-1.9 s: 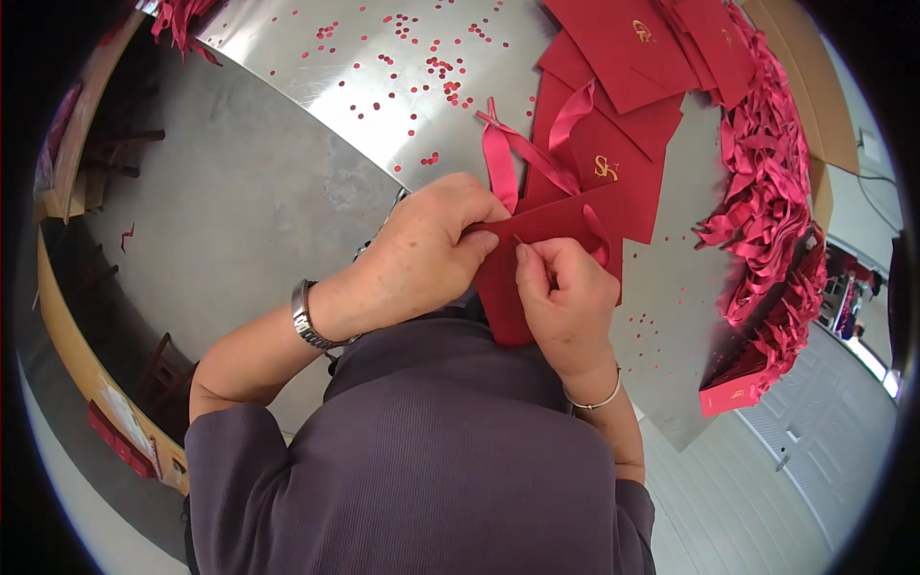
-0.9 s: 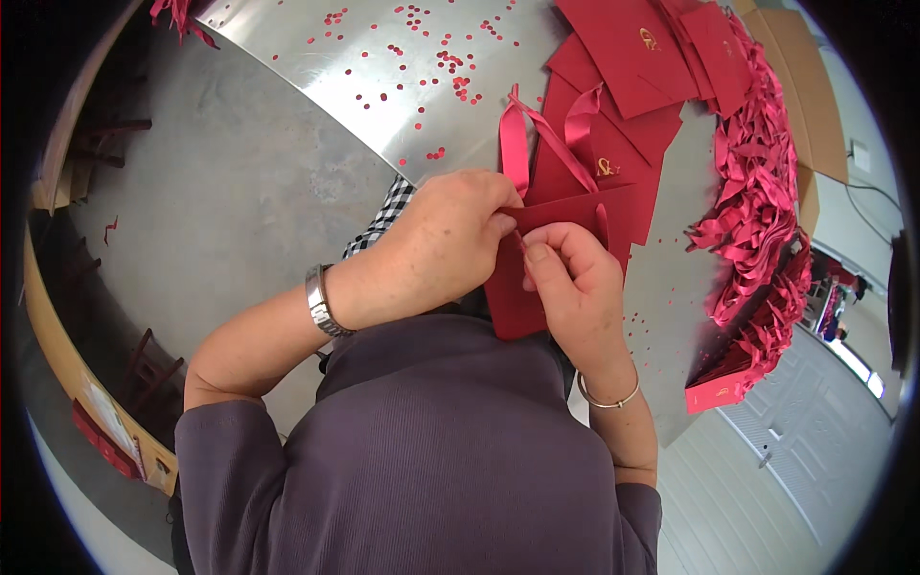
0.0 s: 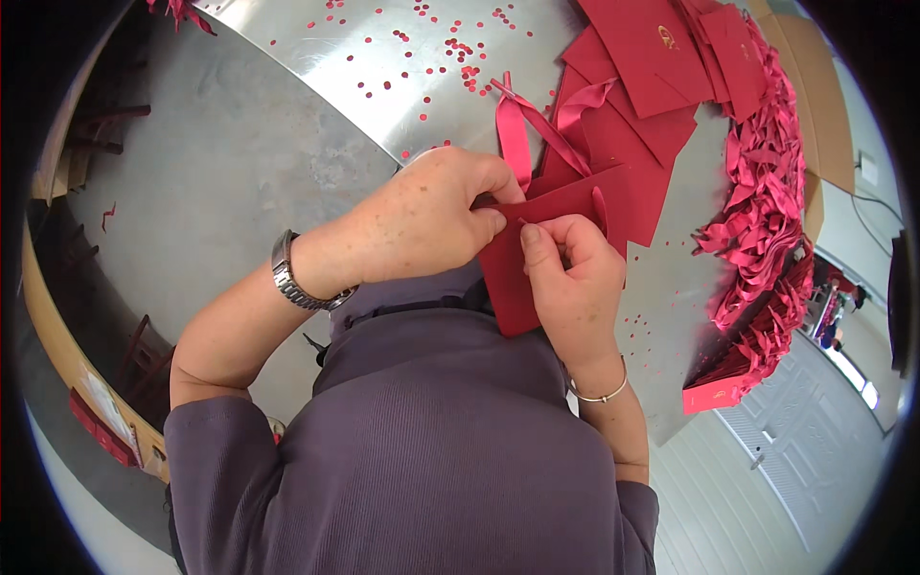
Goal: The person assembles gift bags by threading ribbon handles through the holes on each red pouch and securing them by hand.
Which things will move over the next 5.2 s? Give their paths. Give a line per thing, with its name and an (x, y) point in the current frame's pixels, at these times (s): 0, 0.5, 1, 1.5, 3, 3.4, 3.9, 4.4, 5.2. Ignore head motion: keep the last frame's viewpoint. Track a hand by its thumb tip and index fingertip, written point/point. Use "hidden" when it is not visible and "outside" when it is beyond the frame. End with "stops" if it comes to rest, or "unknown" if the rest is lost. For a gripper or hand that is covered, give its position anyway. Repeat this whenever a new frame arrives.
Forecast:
red gift bag with gold logo: (552, 241) (556, 240) (555, 240) (547, 282) (567, 251) (566, 243) (563, 237) (569, 237) (549, 236)
pink satin ribbon handle: (599, 218) (598, 215) (614, 219) (622, 249) (611, 232) (596, 227) (599, 229) (597, 273) (532, 197)
left hand: (496, 214)/(502, 203) (497, 220)/(502, 204) (497, 214)/(503, 200) (512, 217)/(517, 213) (499, 225)/(520, 216) (485, 214)/(495, 211) (487, 199)/(496, 196) (483, 203)/(486, 202) (481, 101)/(513, 77)
right hand: (526, 228)/(531, 235) (523, 225)/(532, 237) (534, 219)/(543, 227) (545, 254)/(550, 259) (526, 228)/(536, 238) (511, 219)/(522, 237) (507, 225)/(523, 237) (508, 297)/(533, 268) (528, 292)/(596, 234)

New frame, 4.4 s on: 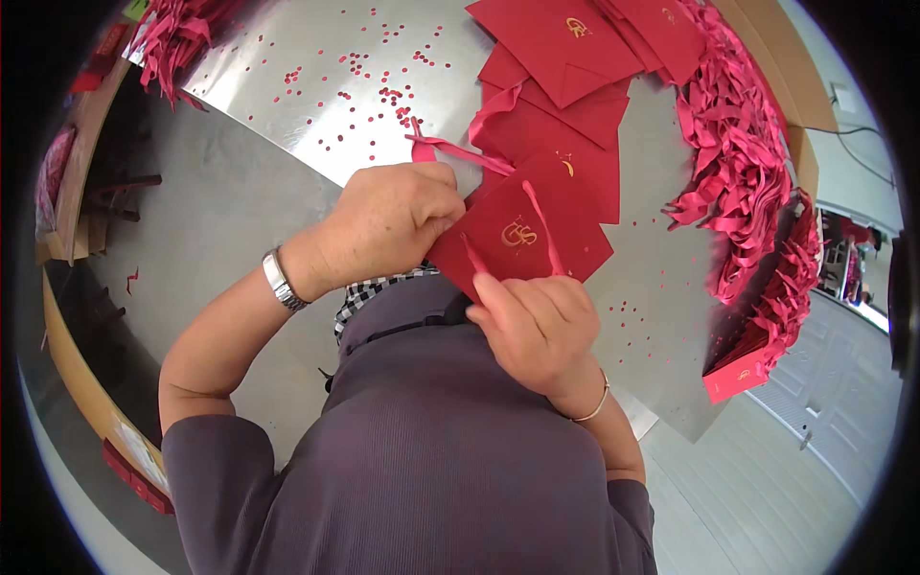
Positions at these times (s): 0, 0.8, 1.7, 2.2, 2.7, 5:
red gift bag with gold logo: (520, 234) (513, 242) (494, 240) (546, 227) (715, 362) (732, 396)
pink satin ribbon handle: (552, 262) (490, 209) (473, 196) (585, 229) (739, 351) hidden
left hand: (440, 221)/(441, 220) (415, 134)/(434, 107) (397, 239)/(395, 242) (516, 271)/(523, 242) (673, 345)/(675, 327) unknown
right hand: (474, 300)/(485, 267) (504, 297)/(557, 230) (495, 292)/(547, 227) (627, 295)/(662, 267) (719, 386)/(725, 392) (712, 282)/(728, 264)

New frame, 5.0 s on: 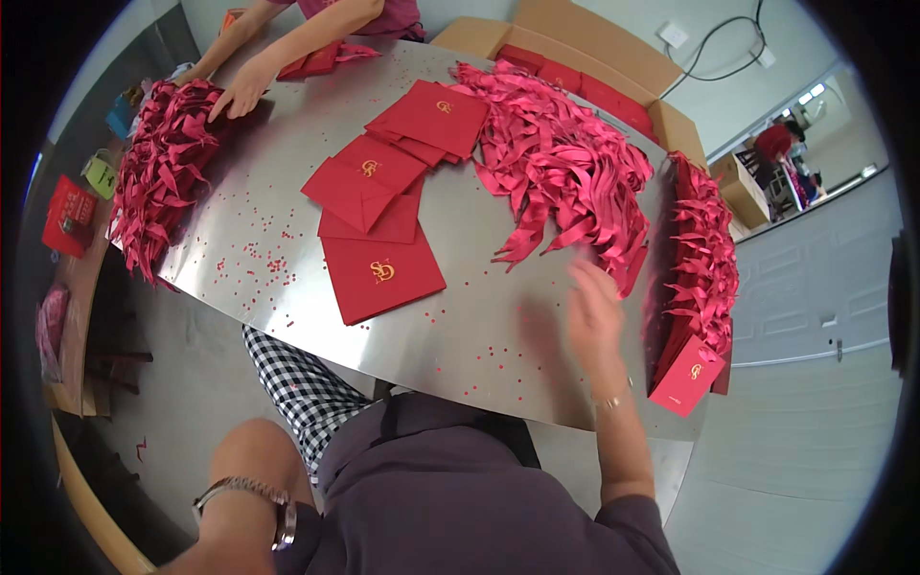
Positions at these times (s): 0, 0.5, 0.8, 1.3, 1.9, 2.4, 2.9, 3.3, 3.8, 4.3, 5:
red gift bag with gold logo: (382, 270) (403, 283) (408, 301) (427, 342) (422, 293) (417, 314) (421, 327) (419, 322) (385, 338) (388, 351) (390, 356)
pink satin ribbon handle: hidden hidden hidden (523, 255) (512, 268) (512, 268) (528, 264) (531, 261) (481, 291) (478, 295) (456, 284)
right hand: (580, 292)/(580, 267) (515, 283)/(518, 274) (516, 293)/(516, 277) (519, 333)/(524, 327) (485, 346)/(505, 302) (461, 377)/(435, 352) (535, 346)/(521, 324) (525, 335)/(522, 326) (421, 336)/(424, 328) (419, 335)/(424, 329) (404, 315)/(410, 315)

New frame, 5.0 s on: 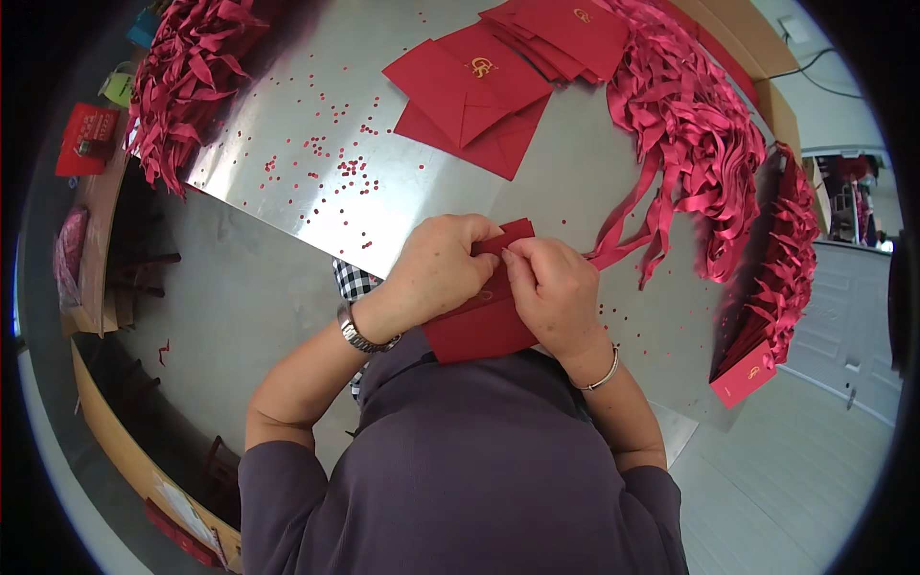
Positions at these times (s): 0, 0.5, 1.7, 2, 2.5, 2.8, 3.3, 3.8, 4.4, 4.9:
red gift bag with gold logo: (482, 299) (463, 322) (489, 280) (492, 297) (466, 301) (485, 279) (506, 282) (496, 285) (494, 290) (493, 292)
pink satin ribbon handle: (618, 254) (599, 262) (458, 206) (456, 225) (473, 242) (552, 242) (503, 254) (464, 225) (454, 228) (456, 226)
left hand: (489, 258)/(492, 240) (475, 268)/(486, 254) (425, 196)/(429, 194) (443, 243)/(452, 217) (419, 265)/(426, 252) (423, 247)/(431, 240) (445, 258)/(453, 244) (442, 272)/(448, 259) (449, 279)/(452, 264) (447, 280)/(452, 261)
right hand: (509, 255)/(517, 257) (482, 270)/(485, 265) (511, 242)/(505, 215) (517, 250)/(517, 226) (557, 255)/(562, 208) (633, 291)/(632, 263) (555, 341)/(547, 320) (468, 283)/(478, 276) (465, 279)/(475, 279) (467, 273)/(477, 275)

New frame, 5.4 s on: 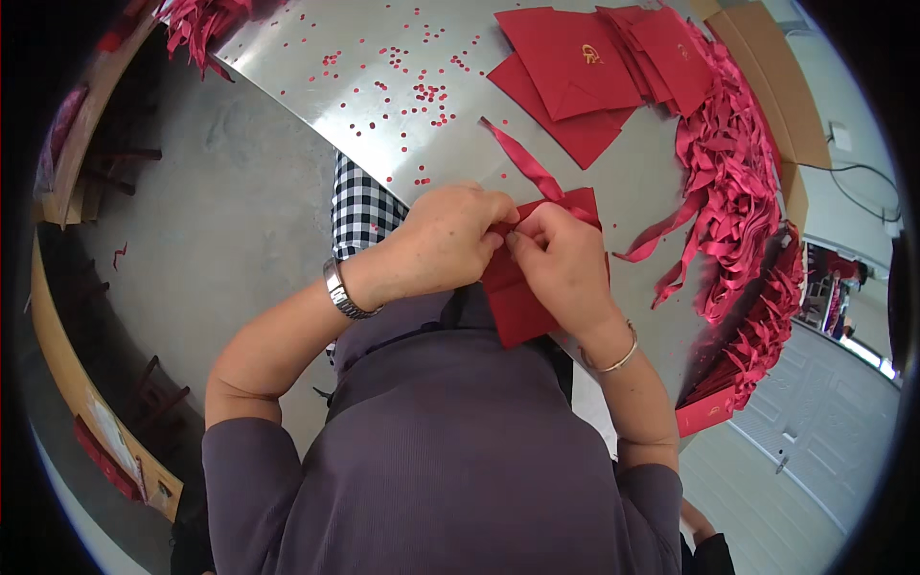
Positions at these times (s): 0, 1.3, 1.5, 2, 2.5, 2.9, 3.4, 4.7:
pink satin ribbon handle: (549, 187) (541, 179) (553, 183) (535, 157) (541, 156) (539, 151) (537, 152) (540, 174)
left hand: (492, 240)/(502, 223) (493, 238)/(503, 224) (519, 246)/(522, 237) (525, 232)/(519, 221) (535, 231)/(529, 219) (530, 228)/(527, 214) (528, 227)/(526, 216) (501, 241)/(509, 232)
right hand: (510, 240)/(520, 235) (519, 242)/(525, 238) (540, 239)/(540, 230) (537, 215)/(546, 215) (544, 219)/(547, 189) (541, 216)/(545, 188) (541, 215)/(547, 187) (519, 235)/(534, 220)

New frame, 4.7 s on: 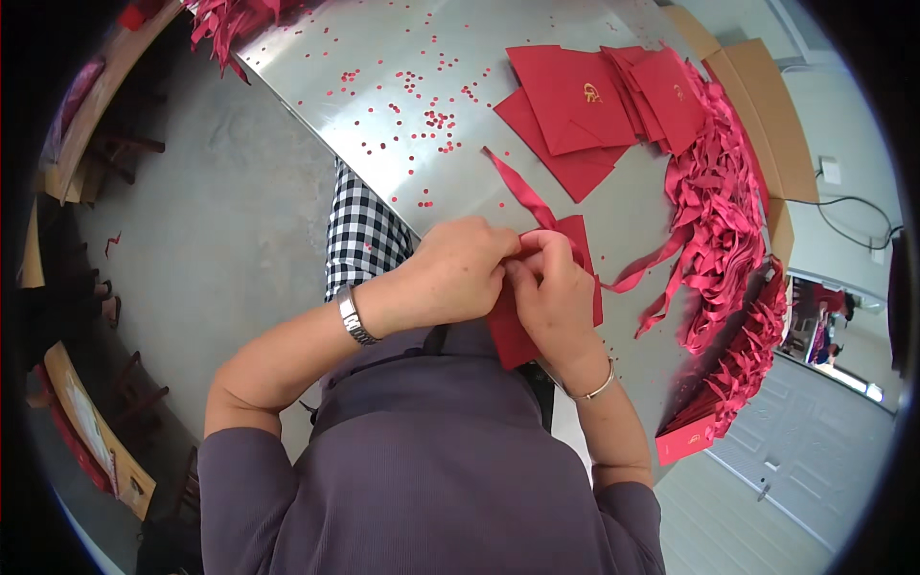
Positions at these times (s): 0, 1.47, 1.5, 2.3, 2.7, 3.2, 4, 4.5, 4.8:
red gift bag with gold logo: (539, 295) (528, 281) (528, 281) (537, 281) (533, 290) (507, 310) (473, 320) (468, 313) (481, 318)
pink satin ribbon handle: (536, 206) (515, 236) (515, 237) (520, 235) (493, 161) (547, 231) (539, 236) (533, 225) (565, 213)
pink satin ribbon handle: (650, 262) (650, 262) (650, 262) (650, 262) (655, 255) (645, 275) (631, 271) (623, 259) (630, 274)
left hand: (495, 267)/(503, 259) (448, 113)/(464, 91) (459, 125)/(480, 100) (507, 170)/(521, 154) (537, 227)/(554, 216) (431, 241)/(454, 238) (499, 289)/(503, 270) (510, 272)/(506, 269) (533, 275)/(531, 276)
right hand: (513, 262)/(527, 249) (526, 334)/(574, 283) (526, 333)/(574, 283) (554, 322)/(593, 278) (613, 289)/(618, 282) (583, 312)/(590, 310) (524, 294)/(535, 301) (509, 284)/(532, 276) (526, 297)/(546, 282)

